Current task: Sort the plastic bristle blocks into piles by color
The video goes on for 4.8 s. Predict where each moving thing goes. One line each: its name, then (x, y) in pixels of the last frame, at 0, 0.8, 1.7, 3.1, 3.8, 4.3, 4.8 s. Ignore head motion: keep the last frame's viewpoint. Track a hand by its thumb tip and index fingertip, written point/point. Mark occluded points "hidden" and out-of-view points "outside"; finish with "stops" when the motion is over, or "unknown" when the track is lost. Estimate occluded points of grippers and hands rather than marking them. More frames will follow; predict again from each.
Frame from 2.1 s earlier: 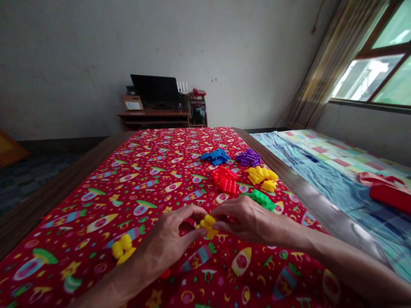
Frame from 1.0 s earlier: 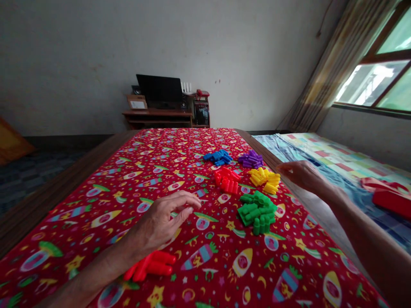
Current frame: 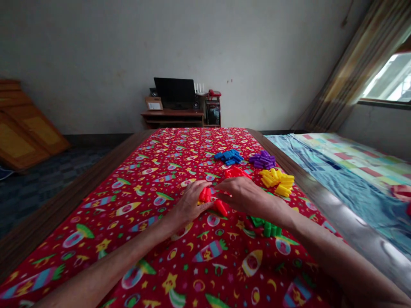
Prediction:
small bunch of red blocks: (211, 200) (204, 193) (223, 184) stops
yellow plastic block: hidden (197, 204) (194, 204) hidden (275, 172) (278, 170) (278, 170)
yellow plastic block: hidden (192, 195) (191, 197) (199, 201) (194, 199) stops
left hand: (210, 203)/(210, 187) (203, 194)/(200, 192) (194, 210)/(198, 194) (207, 207)/(206, 197) (203, 200)/(204, 200) stops

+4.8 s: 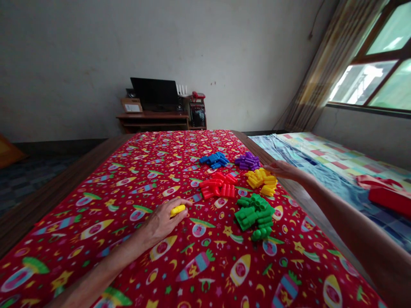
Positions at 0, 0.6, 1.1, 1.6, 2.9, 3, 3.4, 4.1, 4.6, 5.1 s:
yellow plastic block: (178, 210) (179, 209) (178, 209) (191, 225) (270, 170) (271, 170) (269, 169) hidden hidden hidden
left hand: (187, 210)/(191, 207) (185, 209)/(189, 198) (184, 208)/(186, 191) (200, 226)/(187, 186) (202, 225)/(207, 214) (202, 224)/(208, 214) (203, 224)/(208, 217) (200, 224)/(207, 219) stops

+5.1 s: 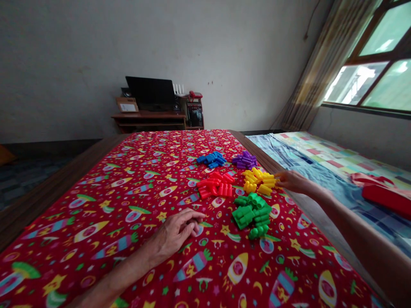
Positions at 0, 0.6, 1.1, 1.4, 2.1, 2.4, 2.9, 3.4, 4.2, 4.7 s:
right hand: (276, 183)/(273, 183) (262, 167)/(260, 170) (257, 173)/(256, 176) (254, 186)/(255, 187) (263, 182)/(261, 185) (261, 183)/(257, 183) (262, 184)/(265, 189) (264, 186)/(273, 191) (255, 170)/(251, 170) (265, 164)/(260, 164)

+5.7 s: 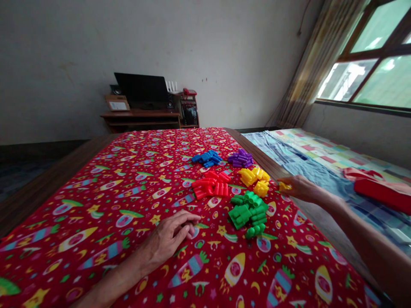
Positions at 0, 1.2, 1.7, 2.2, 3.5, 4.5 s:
right hand: (281, 190)/(274, 182) (271, 194)/(269, 191) (266, 197)/(265, 194) (267, 174)/(265, 181) (243, 174)/(240, 175) (255, 148)/(252, 150)

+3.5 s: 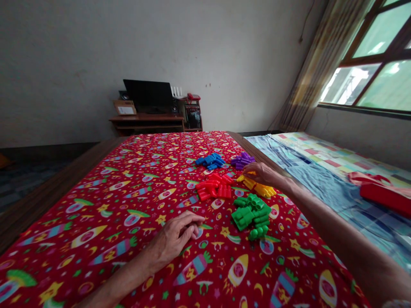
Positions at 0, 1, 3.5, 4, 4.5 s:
right hand: (245, 177)/(243, 178) (258, 151)/(255, 153) (275, 155)/(269, 165) (273, 155)/(263, 160) (274, 156)/(261, 160)

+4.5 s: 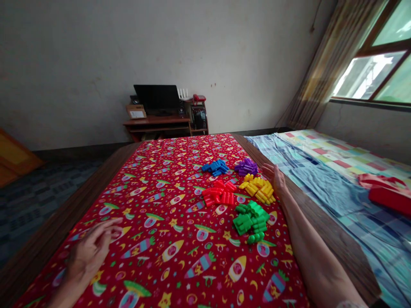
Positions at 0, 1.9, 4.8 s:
pile of yellow blocks: (258, 188) (222, 196) (170, 218)
pile of red blocks: (223, 192) (203, 206) hidden
pile of green blocks: (252, 221) (237, 223) (127, 245)
pile of blue blocks: (215, 168) (186, 179) (150, 199)
pile of purple blocks: (247, 168) (199, 180) (172, 197)
left hand: (114, 228)/(121, 224) (258, 259)/(262, 250) unknown
right hand: (275, 164)/(262, 167) (194, 161)/(194, 167) (178, 205)/(177, 192)

